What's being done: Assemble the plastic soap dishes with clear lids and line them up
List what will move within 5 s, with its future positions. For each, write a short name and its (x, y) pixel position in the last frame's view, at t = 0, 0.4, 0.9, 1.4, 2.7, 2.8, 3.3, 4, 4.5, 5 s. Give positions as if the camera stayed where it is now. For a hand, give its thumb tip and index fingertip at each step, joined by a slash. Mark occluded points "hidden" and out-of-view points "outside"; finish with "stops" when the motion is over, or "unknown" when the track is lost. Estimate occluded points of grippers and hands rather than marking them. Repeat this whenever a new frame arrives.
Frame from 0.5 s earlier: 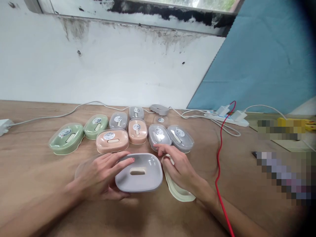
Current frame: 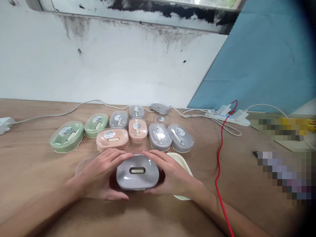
grey slotted soap dish insert: (138, 172) (137, 173) (141, 168) (146, 167) (134, 171) (133, 171) (134, 171) (134, 171) (134, 170) (136, 157)
cream soap dish base: (138, 171) (137, 172) (141, 168) (145, 167) hidden hidden hidden hidden hidden hidden
clear lid with sticker: (89, 169) (89, 169) (98, 165) (107, 170) (134, 168) (134, 168) (134, 168) (134, 168) (135, 166) (136, 153)
left hand: (127, 195)/(134, 157) (125, 188)/(134, 158) (113, 173)/(115, 156) (109, 182)/(125, 162) (123, 190)/(128, 149) (122, 185)/(128, 150) (124, 187)/(129, 154) (123, 190)/(129, 155) (120, 180)/(130, 153) (127, 167)/(133, 149)
right hand: (145, 193)/(141, 153) (146, 198)/(139, 156) (150, 185)/(142, 153) (156, 183)/(146, 153) (144, 189)/(142, 154) (144, 189)/(142, 154) (144, 189)/(142, 154) (146, 190)/(138, 160) (146, 185)/(138, 157) (158, 152)/(156, 140)

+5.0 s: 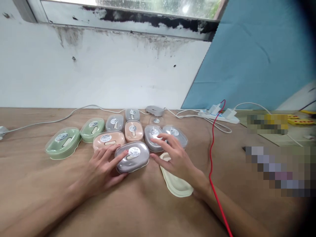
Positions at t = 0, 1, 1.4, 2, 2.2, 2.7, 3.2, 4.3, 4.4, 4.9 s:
grey slotted soap dish insert: (132, 159) (130, 157) (131, 157) (126, 156) (122, 156) (121, 152) stops
clear lid with sticker: (132, 155) (130, 153) (131, 154) (126, 153) (123, 152) (121, 150) stops
grey slotted soap dish insert: (155, 111) (156, 113) (154, 113) (152, 128) (151, 137) (147, 178) (133, 159) (129, 163) (141, 175) (149, 176)
cream soap dish base: (176, 176) (176, 176) (176, 176) (176, 176) (176, 176) (176, 176) (176, 176) (155, 175) (159, 175) (165, 178)
clear lid with sticker: (156, 120) hidden hidden hidden (151, 145) (147, 175) (134, 164) (129, 160) (128, 159) (125, 157)
left hand: (123, 169)/(129, 152) (122, 169)/(129, 151) (123, 168)/(128, 150) (116, 168)/(122, 151) (115, 167)/(119, 148) (135, 207)/(137, 171) (123, 181)/(122, 157) (117, 187)/(117, 158) (127, 200)/(128, 169) (137, 198)/(142, 171)
right hand: (153, 153)/(151, 141) (154, 115)/(160, 115) (148, 121)/(158, 115) unknown

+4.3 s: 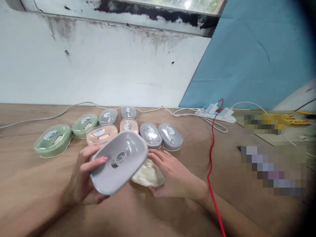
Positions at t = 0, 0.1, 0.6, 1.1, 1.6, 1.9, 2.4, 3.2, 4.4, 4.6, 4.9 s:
grey slotted soap dish insert: (119, 163) (132, 175) (140, 176) (152, 171) (149, 170) (148, 170) (144, 173) (147, 169) (142, 174) stops
cream soap dish base: (148, 174) (152, 174) (158, 178) (151, 174) (147, 176) (147, 176) (144, 172) hidden hidden hidden hidden
clear lid with sticker: (121, 159) (120, 158) (118, 155) (115, 153) (115, 154) (115, 153) (115, 154) (147, 166) (143, 170) stops
left hand: (107, 187)/(108, 158) (118, 200)/(119, 169) (129, 197)/(134, 170) (116, 166)/(123, 155) (117, 165)/(123, 155) (117, 165)/(123, 155) (117, 168)/(121, 155) (132, 180)/(134, 160) (130, 187)/(133, 157) (130, 186)/(133, 157) (128, 189)/(134, 158)
right hand: (152, 187)/(143, 160) (153, 188)/(144, 157) (149, 188)/(140, 156) (157, 187)/(146, 152) (153, 187)/(143, 152) (153, 188)/(140, 156) (147, 199)/(139, 154) (152, 188)/(147, 142) (148, 195)/(140, 154) (148, 194)/(140, 153) (147, 198)/(139, 153)

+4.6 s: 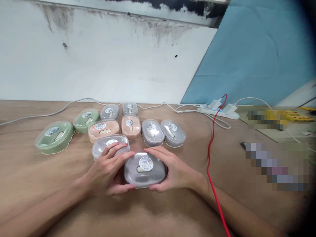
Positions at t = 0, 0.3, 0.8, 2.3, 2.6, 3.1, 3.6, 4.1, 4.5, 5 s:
grey slotted soap dish insert: (110, 147) (110, 147) (110, 147) (110, 147) (110, 147) (112, 146) (108, 143) (113, 142) (112, 140) (105, 141)
clear lid with sticker: (111, 144) (111, 144) (111, 144) (111, 144) (111, 144) (112, 142) (108, 140) (113, 138) (112, 137) (105, 138)
grey slotted soap dish insert: (145, 170) (144, 172) (144, 172) (143, 169) (146, 163) (148, 144) (148, 142) (146, 139) (144, 138) (143, 147)
clear lid with sticker: (146, 166) (145, 167) (144, 168) (142, 164) (146, 158) (148, 140) (148, 138) (145, 135) (144, 134) (143, 142)
grey slotted soap dish insert: (153, 132) (153, 132) (153, 132) (153, 132) (153, 132) (153, 132) (153, 132) (145, 119) stops
clear lid with sticker: (153, 128) (153, 128) (153, 128) (153, 128) (153, 128) (153, 128) (153, 128) (144, 116) stops
grey slotted soap dish insert: (173, 133) (173, 133) (173, 133) (173, 133) (173, 133) (173, 133) (171, 131) (163, 124) stops
clear lid with sticker: (173, 128) (173, 128) (173, 128) (173, 128) (173, 128) (173, 128) (171, 126) (163, 120) stops
green soap dish with clear lid: (55, 138) (55, 138) (55, 138) (55, 138) (55, 138) (55, 138) (55, 138) (63, 130) (68, 130) (68, 130)
green soap dish with clear lid: (86, 120) (86, 120) (86, 120) (86, 120) (86, 120) (86, 120) (86, 120) (87, 114) stops
pink soap dish with clear lid: (104, 130) (104, 130) (104, 130) (104, 130) (104, 130) (104, 130) (104, 130) (103, 123) (100, 122) (100, 122)
left hand: (132, 182)/(135, 154) (131, 185)/(136, 154) (132, 188)/(134, 156) (130, 181)/(132, 151) (129, 170)/(129, 147) (115, 152)/(120, 140) (104, 144)/(86, 121) (104, 139)/(97, 121) (107, 142)/(110, 129) (115, 152)/(121, 139)
right hand: (151, 190)/(142, 150) (150, 194)/(141, 150) (148, 194)/(139, 152) (152, 194)/(144, 151) (151, 184)/(145, 147) (152, 156)/(152, 135) (154, 154)/(160, 127) (152, 148)/(156, 123) (151, 149)/(149, 130) (149, 159)/(145, 142)

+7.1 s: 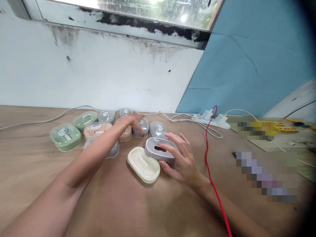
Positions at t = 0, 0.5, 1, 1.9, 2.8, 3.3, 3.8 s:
grey slotted soap dish insert: (160, 149) (171, 164) stops
grey slotted soap dish insert: (141, 127) (132, 144) (135, 153) stops
clear lid with sticker: (141, 123) (130, 136) (138, 120) (140, 125) stops
grey slotted soap dish insert: (158, 130) (158, 130) (158, 129) (161, 134) (153, 116) (157, 129) (157, 129)
clear lid with sticker: (159, 127) (158, 126) (158, 125) (175, 134) (179, 138) stops
cream soap dish base: hidden hidden hidden hidden (172, 121) (175, 132) (174, 134)
left hand: (148, 131)/(145, 115) (130, 159)/(141, 122) (149, 133)/(138, 109) (167, 142)/(161, 121) (160, 120)/(151, 106) (138, 136)/(135, 116) unknown
right hand: (161, 159)/(159, 145) (146, 126)/(142, 123) (152, 129)/(157, 120) (167, 119)/(169, 117) (170, 110)/(162, 118) (173, 124)/(174, 123) (133, 118)/(138, 120)

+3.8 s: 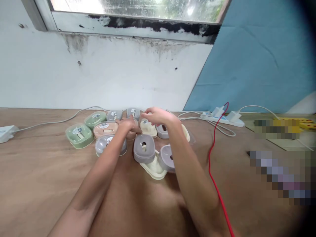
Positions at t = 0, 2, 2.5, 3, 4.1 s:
grey slotted soap dish insert: (133, 113) (132, 113) (136, 105) (135, 105) (152, 115)
clear lid with sticker: (133, 111) (132, 110) (136, 101) (144, 104) (157, 139)
cream soap dish base: hidden hidden hidden (131, 105) (129, 116)
right hand: (140, 118)/(145, 119) (132, 112)/(136, 111) (130, 106)/(137, 103) (139, 105)/(141, 100) (145, 113)/(153, 105)

